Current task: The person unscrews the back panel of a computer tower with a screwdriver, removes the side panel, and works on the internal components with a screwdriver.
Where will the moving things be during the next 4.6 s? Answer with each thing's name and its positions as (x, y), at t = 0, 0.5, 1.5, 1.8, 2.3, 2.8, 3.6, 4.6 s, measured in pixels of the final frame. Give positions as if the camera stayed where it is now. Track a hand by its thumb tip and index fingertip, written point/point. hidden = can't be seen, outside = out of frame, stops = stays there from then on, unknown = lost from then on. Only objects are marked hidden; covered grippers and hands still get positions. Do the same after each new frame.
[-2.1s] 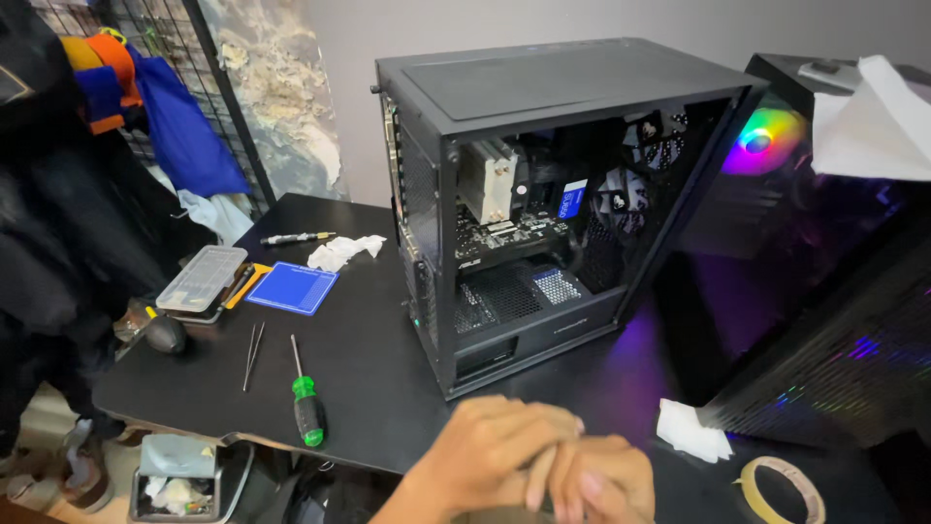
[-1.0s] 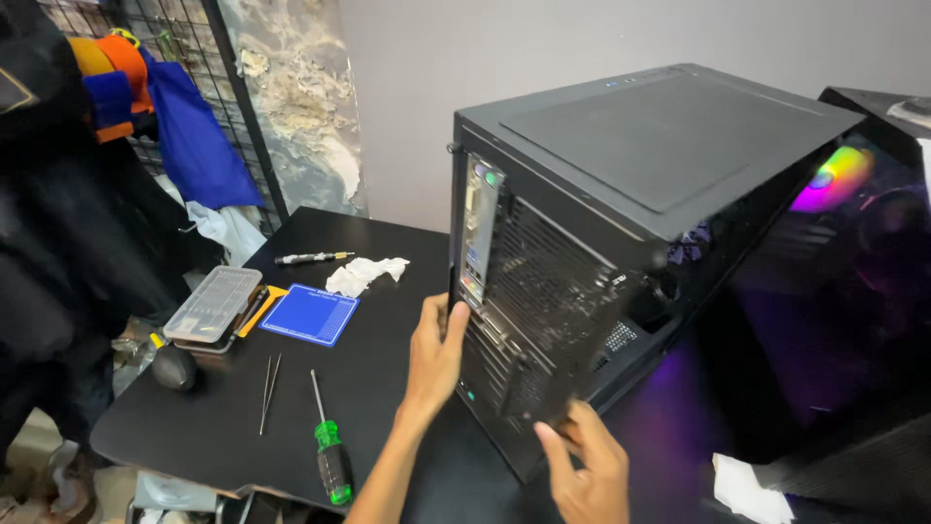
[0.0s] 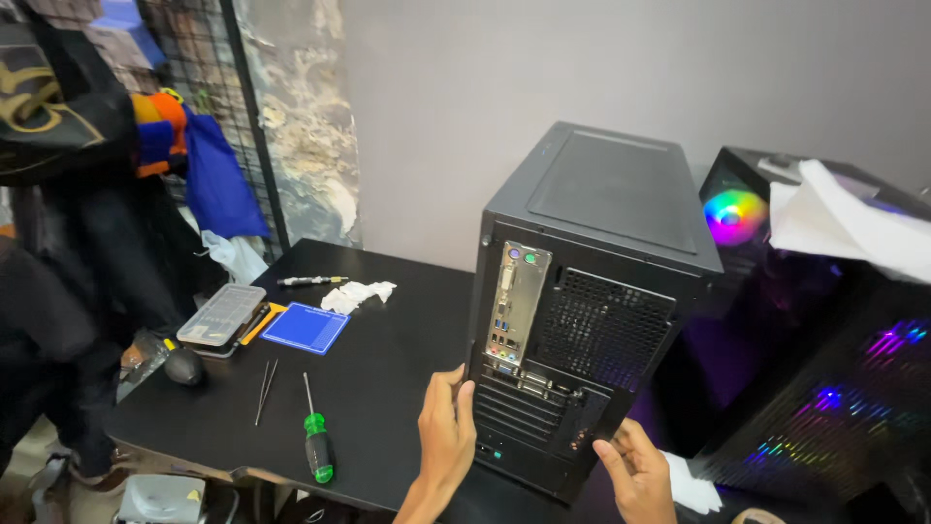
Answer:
black computer tower: (585, 306) (583, 337) (597, 342) stops
left hand: (466, 386)/(468, 376) (474, 382)/(474, 371) (477, 353)/(475, 351) (506, 261)/(485, 262) (507, 233)/(486, 251) (512, 243)/(486, 246) (508, 240)/(482, 262) (508, 232)/(485, 258)
right hand: (599, 445)/(598, 418) (604, 427)/(616, 387) (584, 457)/(578, 464) (530, 402)/(533, 411) (553, 271)/(567, 218) stops

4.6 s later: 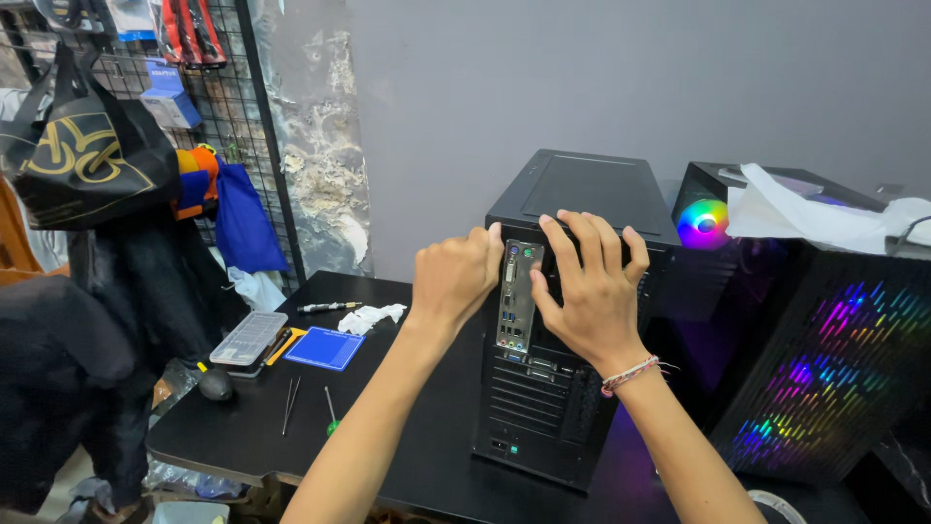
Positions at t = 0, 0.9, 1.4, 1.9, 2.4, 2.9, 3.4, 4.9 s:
small black thumbscrew: hidden (460, 360) (503, 445) (523, 511) (512, 498) stops
left hand: (497, 232)/(479, 257) (457, 360)/(470, 356) (498, 448)/(504, 442) (481, 468)/(465, 473) (471, 450)/(476, 476) (475, 457)/(478, 472) (476, 458)/(470, 473) (472, 453)/(465, 482)
right hand: (536, 265)/(543, 219) (552, 362)/(557, 342) (507, 450)/(501, 443) (529, 488)/(527, 493) (524, 474)/(502, 468) stops

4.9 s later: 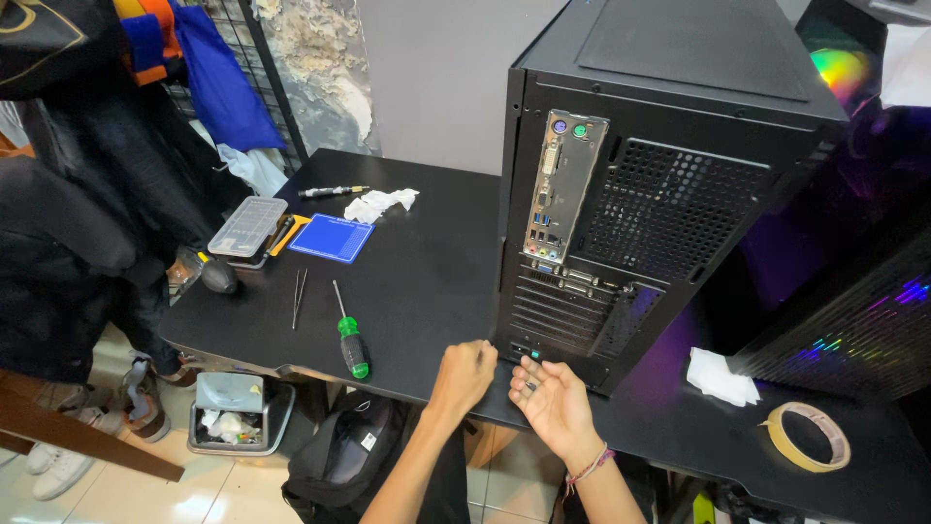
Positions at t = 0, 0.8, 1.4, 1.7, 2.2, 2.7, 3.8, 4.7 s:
small black thumbscrew: (529, 386) (528, 386) (530, 386) (530, 386) (523, 388) (511, 385) hidden (288, 315)
small black thumbscrew: hidden (489, 358) (489, 354) (489, 352) (500, 356) hidden (388, 322) (289, 320)
left hand: (488, 345)/(480, 372) (493, 352)/(481, 368) (492, 351)/(479, 373) (490, 355)/(479, 366) (496, 366)/(499, 356) (497, 395)/(497, 358) (394, 329)/(394, 317) (292, 329)/(290, 322)
right hand: (542, 365)/(525, 362) (542, 365)/(524, 361) (541, 366)/(524, 361) (541, 366)/(524, 361) (535, 366)/(507, 357) (526, 361)/(495, 348) (423, 322)/(399, 299) (304, 321)/(304, 313)

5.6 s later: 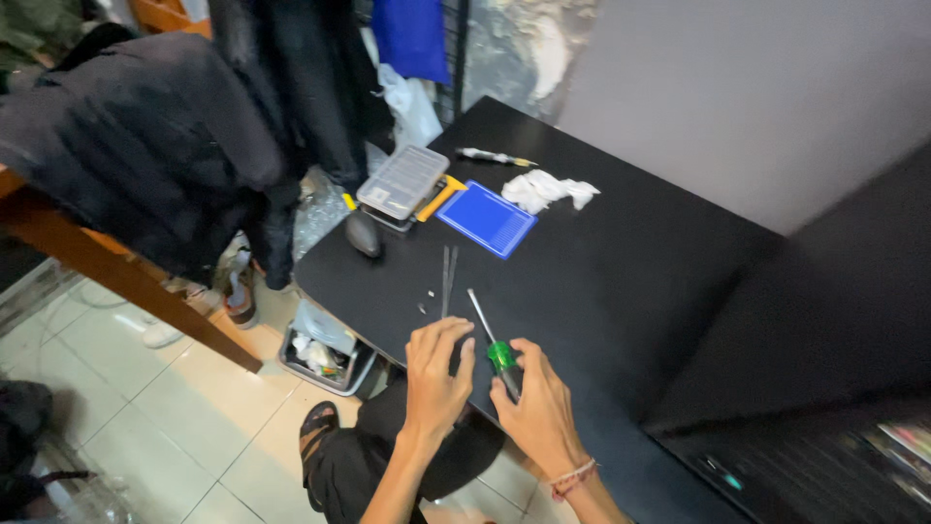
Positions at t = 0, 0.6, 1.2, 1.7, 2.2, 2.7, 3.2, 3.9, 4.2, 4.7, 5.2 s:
black metal side panel: (793, 298) (793, 298) (793, 298) (793, 298) (900, 296) (814, 261) (586, 276) (521, 471) (555, 488) (541, 490) (537, 458)
green and black screwdriver: (502, 361) (505, 343) (470, 348) (470, 348) (470, 348) (470, 348) (470, 348) hidden hidden hidden hidden
left hand: (468, 342)/(472, 327) (501, 365)/(508, 352) (500, 373)/(493, 343) (722, 412)/(742, 314) (722, 467)/(761, 375) (679, 429)/(710, 374) (581, 465)/(572, 472) outside (380, 523)/(400, 429) (360, 441)/(344, 391) (341, 393)/(370, 350)
right hand: (499, 381)/(512, 346) (547, 391)/(530, 359) (529, 390)/(512, 368) (765, 485)/(751, 504) (769, 463)/(796, 495) (867, 502)/outside outside/(705, 514) outside outside outside/(780, 454) (753, 516)/(751, 443)

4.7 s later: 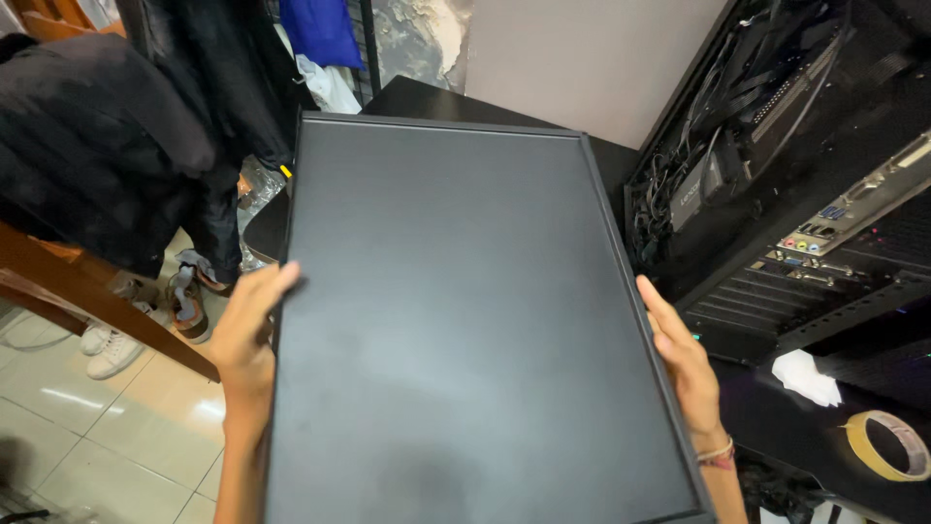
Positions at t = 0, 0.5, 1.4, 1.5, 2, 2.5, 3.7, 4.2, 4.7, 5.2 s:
black metal side panel: (465, 327) (468, 325) (470, 302) (464, 276) (359, 151) (128, 123) (11, 140) (41, 149) (25, 157) (15, 167)
left hand: (315, 312)/(296, 271) (296, 298)/(317, 268) (334, 293)/(333, 264) (326, 280)/(327, 252) (172, 176)/(186, 161) outside outside outside outside outside
right hand: (657, 335)/(641, 283) (633, 334)/(629, 290) (598, 341)/(606, 299) (591, 332)/(602, 289) (510, 218)/(527, 183) (302, 138)/(329, 109) (103, 101)/(116, 74) (113, 107)/(124, 103) (105, 129)/(116, 124) (97, 152)/(117, 149)

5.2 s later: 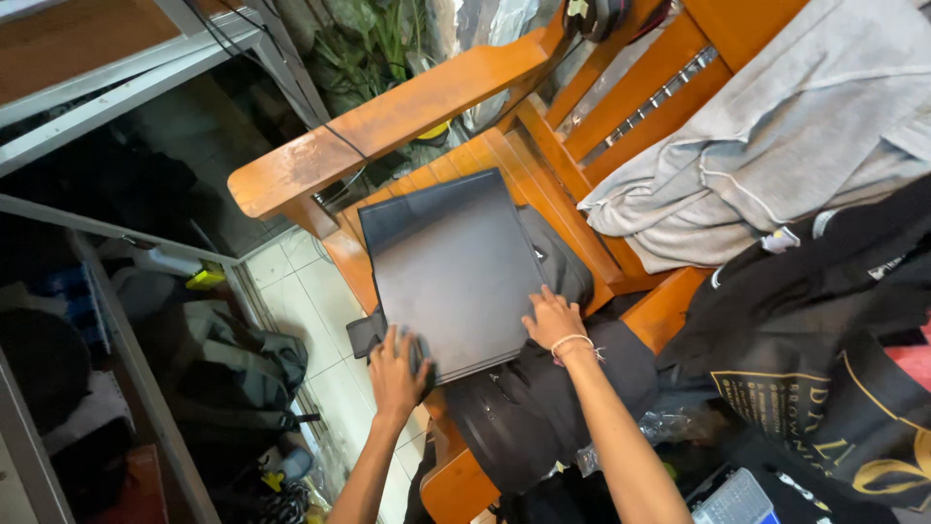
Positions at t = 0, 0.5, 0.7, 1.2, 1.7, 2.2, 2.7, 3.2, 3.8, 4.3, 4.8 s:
left hand: (427, 363)/(412, 338) (427, 343)/(428, 354) (432, 342)/(431, 326) (623, 425)/(637, 428) outside outside outside outside outside outside outside
right hand: (526, 319)/(533, 301) (526, 303)/(526, 302) (531, 318)/(531, 299) (715, 519)/(715, 505) outside outside outside outside outside outside outside

